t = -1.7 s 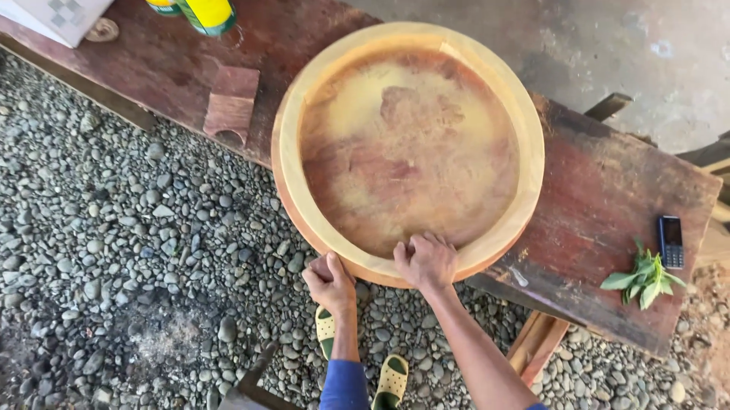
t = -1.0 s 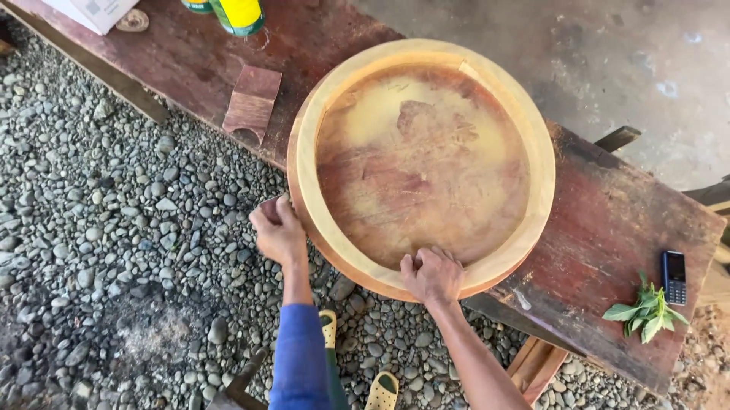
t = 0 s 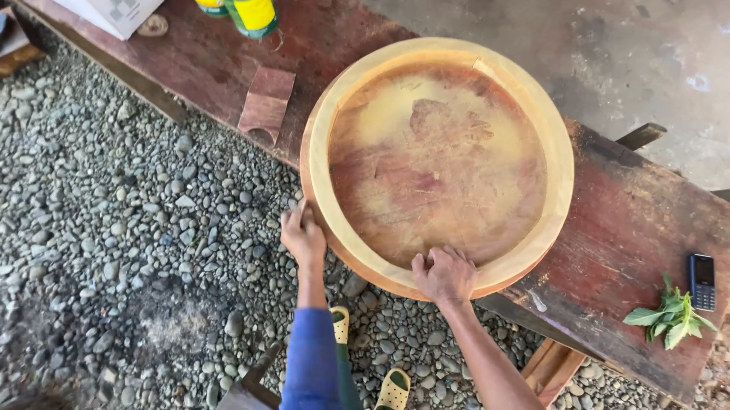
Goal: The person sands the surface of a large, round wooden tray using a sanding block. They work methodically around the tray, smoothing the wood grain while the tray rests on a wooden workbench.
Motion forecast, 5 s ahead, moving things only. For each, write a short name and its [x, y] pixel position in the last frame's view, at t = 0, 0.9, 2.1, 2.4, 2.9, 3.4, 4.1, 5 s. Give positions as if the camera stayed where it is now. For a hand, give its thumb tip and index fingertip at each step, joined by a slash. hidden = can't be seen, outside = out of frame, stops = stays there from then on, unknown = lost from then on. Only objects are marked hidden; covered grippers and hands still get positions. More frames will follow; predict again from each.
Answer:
small folded brown sandpaper piece: [299, 213] [303, 223] [292, 182] [298, 222] [307, 235] [307, 234] [296, 196] [306, 245]
left hand: [307, 219]/[308, 205] [308, 224]/[308, 209] [297, 189]/[300, 179] [304, 219]/[306, 208] [307, 232]/[310, 223] [308, 230]/[309, 219] [301, 202]/[302, 189] [310, 245]/[310, 230]
right hand: [421, 260]/[431, 269] [419, 260]/[431, 269] [417, 254]/[428, 261] [417, 256]/[428, 263] [416, 258]/[427, 265] [415, 254]/[426, 262] [413, 261]/[425, 271] [407, 258]/[416, 268]

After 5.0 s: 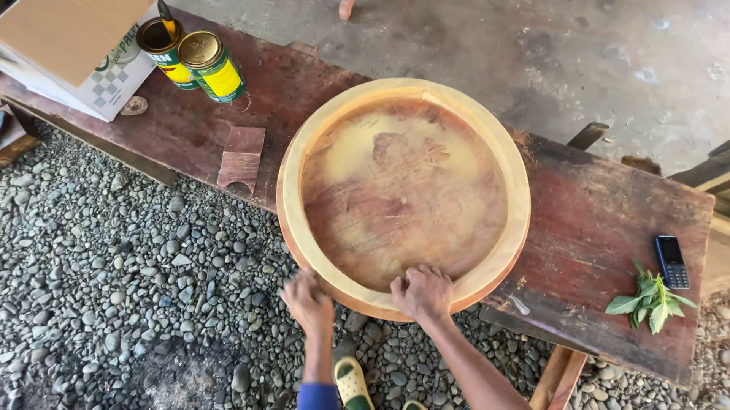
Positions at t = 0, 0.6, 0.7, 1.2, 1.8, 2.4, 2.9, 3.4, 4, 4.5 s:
small folded brown sandpaper piece: [305, 279] [286, 246] [284, 235] [294, 260] hidden hidden hidden hidden hidden hidden
left hand: [308, 279]/[306, 264] [292, 253]/[292, 239] [290, 241]/[290, 228] [301, 264]/[299, 253] [307, 287]/[303, 278] [324, 277]/[306, 290] [330, 283]/[307, 284] [356, 303]/[333, 306] [309, 276]/[298, 277] [301, 271]/[292, 268]
right hand: [401, 279]/[412, 288] [403, 276]/[413, 284] [404, 277]/[415, 285] [405, 276]/[415, 283] [423, 264]/[434, 270] [424, 266]/[435, 268] stops

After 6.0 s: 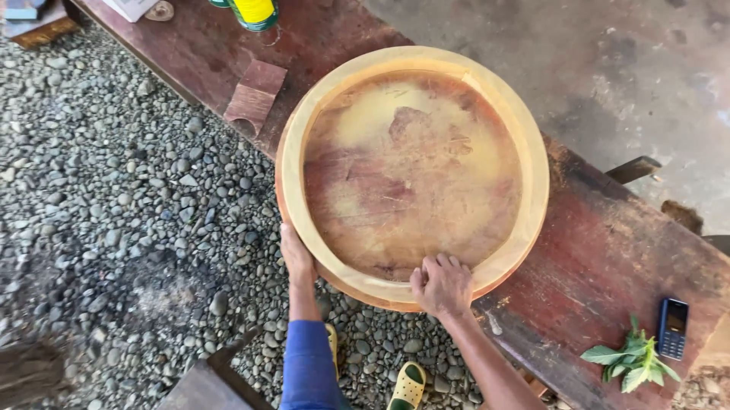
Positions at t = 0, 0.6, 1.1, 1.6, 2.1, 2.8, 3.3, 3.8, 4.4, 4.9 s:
left hand: [285, 227]/[298, 218] [278, 221]/[298, 215] [279, 206]/[292, 207] [281, 216]/[293, 210] [287, 227]/[291, 214] [294, 231]/[299, 220] [293, 239]/[298, 237] [300, 231]/[285, 221] [285, 212]/[277, 204] [296, 234]/[287, 228]

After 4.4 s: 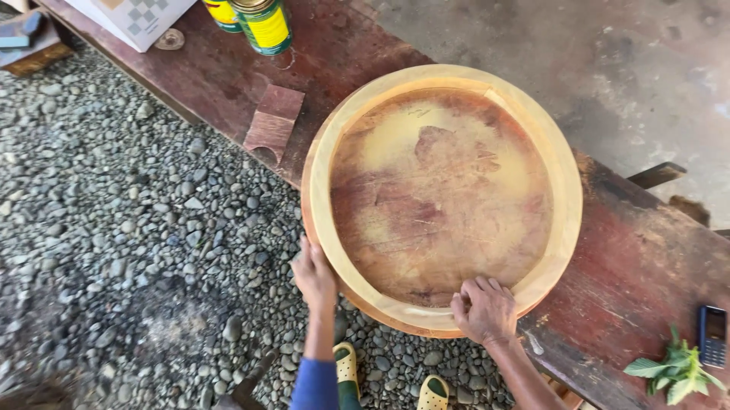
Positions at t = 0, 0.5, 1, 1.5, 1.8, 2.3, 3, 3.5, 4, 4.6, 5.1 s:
left hand: [314, 244]/[303, 236] [328, 268]/[317, 261] [341, 287]/[333, 275] [329, 267]/[320, 260] [303, 224]/[307, 220] [303, 228]/[305, 229] [300, 201]/[305, 207] [304, 232]/[313, 242] [325, 263]/[330, 264] [318, 244]/[325, 249] [321, 252]/[325, 252]

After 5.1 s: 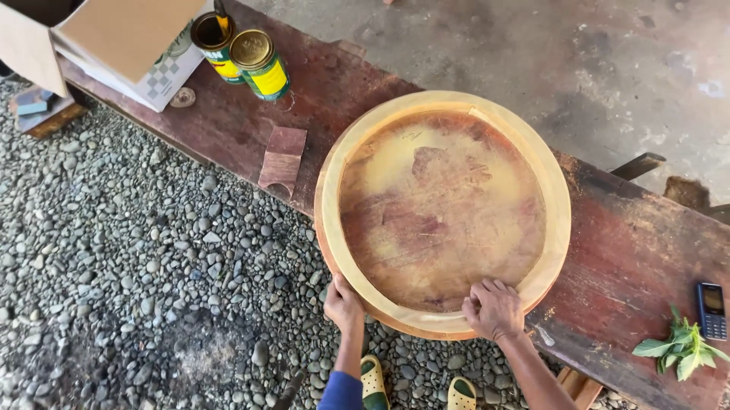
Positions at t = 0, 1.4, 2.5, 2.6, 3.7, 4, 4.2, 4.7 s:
small folded brown sandpaper piece: hidden [293, 286] [378, 337] [380, 335] [425, 343] [443, 350] [459, 349] [479, 352]
left hand: [335, 270]/[339, 269] [307, 285]/[299, 277] [348, 228]/[349, 220] [350, 229]/[345, 222] [356, 238]/[357, 225] [353, 239]/[354, 226] [354, 235]/[356, 222] [354, 238]/[354, 228]
right hand: [469, 298]/[477, 301] [451, 299]/[459, 303] [381, 324]/[378, 320] [384, 321]/[381, 317] [428, 332]/[427, 333] [445, 339]/[440, 342] [463, 339]/[457, 341] [472, 341]/[469, 343]

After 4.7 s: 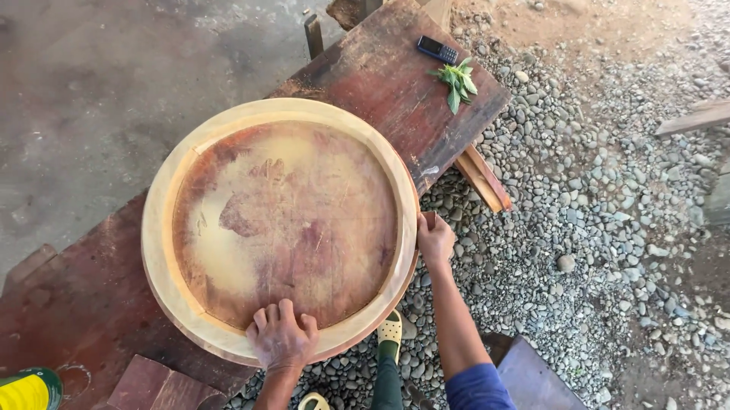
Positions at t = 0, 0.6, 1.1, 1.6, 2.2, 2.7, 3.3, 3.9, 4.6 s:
small folded brown sandpaper piece: [429, 220] [429, 213] [428, 213] [426, 212] [428, 204] [425, 268] [418, 285] [431, 223] [441, 209]
right hand: [420, 223]/[420, 226] [421, 214]/[422, 216] [419, 210]/[421, 213] [418, 211]/[419, 214] [419, 203]/[420, 210] [417, 255]/[416, 256] [410, 276]/[409, 277] [423, 224]/[424, 227] [435, 212]/[437, 211]

